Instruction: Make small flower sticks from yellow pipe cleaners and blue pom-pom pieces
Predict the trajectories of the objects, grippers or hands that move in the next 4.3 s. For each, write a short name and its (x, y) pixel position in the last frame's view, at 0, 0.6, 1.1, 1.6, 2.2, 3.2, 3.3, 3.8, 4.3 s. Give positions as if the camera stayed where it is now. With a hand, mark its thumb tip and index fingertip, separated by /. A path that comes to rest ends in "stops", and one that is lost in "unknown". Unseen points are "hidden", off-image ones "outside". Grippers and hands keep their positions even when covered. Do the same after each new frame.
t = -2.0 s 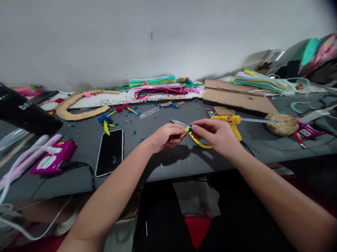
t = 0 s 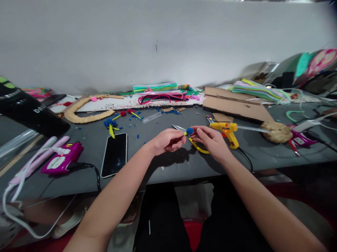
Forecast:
yellow pipe cleaner flower stick with blue head: (187, 132) (173, 121) (176, 119) (170, 121) (168, 120) (170, 122) stops
left hand: (186, 132)/(184, 142) (173, 121)/(173, 131) (173, 119)/(171, 126) (169, 123)/(168, 126) (165, 123)/(166, 126) (165, 124)/(168, 125) stops
right hand: (198, 130)/(191, 128) (180, 124)/(176, 118) (179, 121)/(176, 118) (175, 120)/(171, 119) (175, 120)/(173, 115) (175, 119)/(174, 118) (175, 117)/(173, 118) (173, 122)/(173, 122) (174, 119)/(173, 121)

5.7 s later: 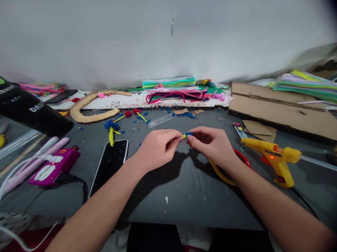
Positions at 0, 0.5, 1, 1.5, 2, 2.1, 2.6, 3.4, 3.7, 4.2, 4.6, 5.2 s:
yellow pipe cleaner flower stick with blue head: (186, 135) (185, 133) (185, 134) (185, 134) (183, 132) (181, 131) (182, 129) (185, 133) (173, 122) (161, 115) (158, 115) (160, 111)
left hand: (181, 140)/(183, 142) (178, 138)/(182, 137) (180, 139)/(182, 138) (179, 139)/(180, 142) (179, 136)/(179, 142) (178, 135)/(177, 141) (180, 134)/(179, 138) (182, 138)/(182, 144) (172, 127)/(171, 134) (160, 119)/(160, 127) (155, 119)/(157, 125) (158, 115)/(157, 121)
right hand: (187, 139)/(186, 137) (190, 135)/(187, 134) (188, 139)/(186, 132) (188, 140)/(185, 131) (190, 138)/(187, 127) (193, 133)/(191, 128) (191, 134)/(190, 126) (187, 138)/(187, 132) (188, 137)/(187, 129) (161, 164)/(160, 167) (148, 167)/(145, 167) (153, 154)/(154, 157)

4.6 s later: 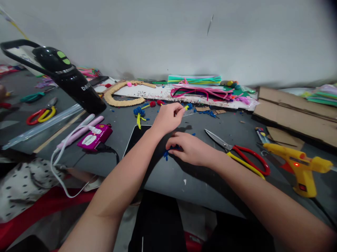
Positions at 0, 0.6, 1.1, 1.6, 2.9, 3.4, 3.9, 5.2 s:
yellow pipe cleaner flower stick with blue head: (187, 107) (191, 104) (220, 111) (224, 116) (210, 119) (204, 116) (205, 119) (206, 121)
yellow hot glue gun: (301, 164) (301, 164) (301, 164) (301, 164) (300, 161) (245, 126) (240, 133) (238, 133)
left hand: (185, 110)/(184, 116) (188, 106)/(186, 113) (223, 118)/(217, 121) (228, 124)/(222, 127) (207, 125)/(205, 129) (198, 121)/(199, 123) (198, 122)/(199, 126) (199, 123)/(201, 127)
right hand: (172, 150)/(169, 150) (180, 140)/(180, 142) (231, 122)/(228, 122) (228, 122)/(223, 125) (290, 165)/(304, 170) (229, 128)/(227, 130) (227, 136)/(223, 139) (227, 138)/(222, 140)

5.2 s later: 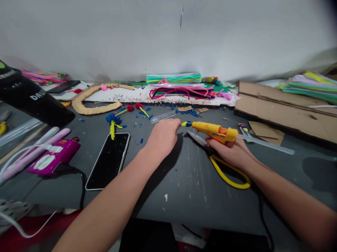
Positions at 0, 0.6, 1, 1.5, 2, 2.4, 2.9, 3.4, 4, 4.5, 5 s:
yellow pipe cleaner flower stick with blue head: (186, 124) (185, 123) (185, 122) (182, 118) (187, 119) (189, 120) (189, 117) (200, 122) (203, 124) (193, 121) (200, 124)
yellow hot glue gun: (219, 134) (220, 133) (220, 132) (228, 125) (228, 122) (225, 122) (228, 120) stops
left hand: (179, 127)/(181, 130) (177, 127)/(179, 130) (177, 126)/(180, 129) (175, 123)/(178, 124) (181, 124)/(183, 127) (183, 126)/(184, 128) (186, 124)/(184, 128) (201, 131)/(199, 135) (204, 133)/(201, 136) (191, 125)/(189, 133) (198, 127)/(196, 137)
right hand: (209, 140)/(205, 142) (209, 139)/(206, 143) (210, 139)/(206, 142) (215, 131)/(213, 131) (216, 128)/(222, 132) (217, 137)/(228, 137) (233, 162)/(240, 167) (202, 134)/(200, 136) (204, 131)/(203, 135) (209, 132)/(207, 129) (209, 134)/(206, 132)

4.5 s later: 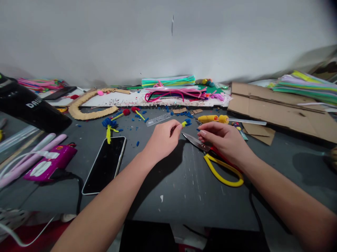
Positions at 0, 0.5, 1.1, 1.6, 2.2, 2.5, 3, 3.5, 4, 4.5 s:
yellow pipe cleaner flower stick with blue head: (185, 123) (192, 125) (194, 126) (194, 125) (192, 128) (194, 129) (194, 130) (195, 130) (194, 135) (194, 137)
left hand: (183, 126)/(182, 134) (190, 129)/(189, 138) (196, 133)/(194, 139) (196, 133)/(193, 138) (190, 132)/(188, 137) (191, 134)/(190, 140) (192, 134)/(191, 140) (191, 135)/(191, 140) (186, 138)/(188, 143) (185, 140)/(187, 145)
right hand: (201, 132)/(199, 130) (200, 134)/(199, 133) (198, 136)/(199, 131) (198, 135)/(197, 137) (202, 131)/(203, 133) (200, 132)/(200, 134) (200, 132)/(201, 136) (199, 132)/(200, 136) (199, 136)/(200, 140) (199, 138)/(199, 143)

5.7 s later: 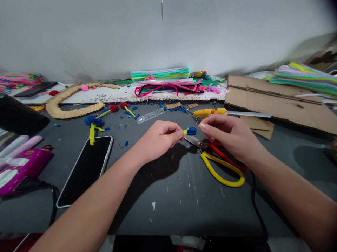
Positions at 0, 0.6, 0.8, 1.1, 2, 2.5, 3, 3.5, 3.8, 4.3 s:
yellow pipe cleaner flower stick with blue head: (188, 132) (186, 132) (186, 133) (186, 134) (177, 123) (189, 132) (191, 135) (192, 137) (186, 132) (161, 110)
small blue fuzzy piece: (193, 130) (190, 131) (189, 132) (189, 133) (180, 121) (192, 130) (194, 134) (195, 135) (189, 131) (164, 108)
left hand: (186, 133)/(182, 142) (186, 133)/(183, 143) (186, 134)/(183, 143) (186, 134)/(183, 143) (175, 126)/(171, 133) (183, 134)/(183, 140) (186, 139)/(186, 144) (187, 140)/(187, 144) (181, 136)/(181, 140) (159, 113)/(159, 121)
right hand: (200, 129)/(200, 131) (197, 137)/(189, 129) (196, 137)/(189, 132) (197, 138)/(190, 133) (199, 126)/(212, 142) (194, 137)/(188, 128) (192, 140)/(190, 135) (193, 140)/(191, 136) (204, 127)/(199, 128) (190, 143)/(191, 148)

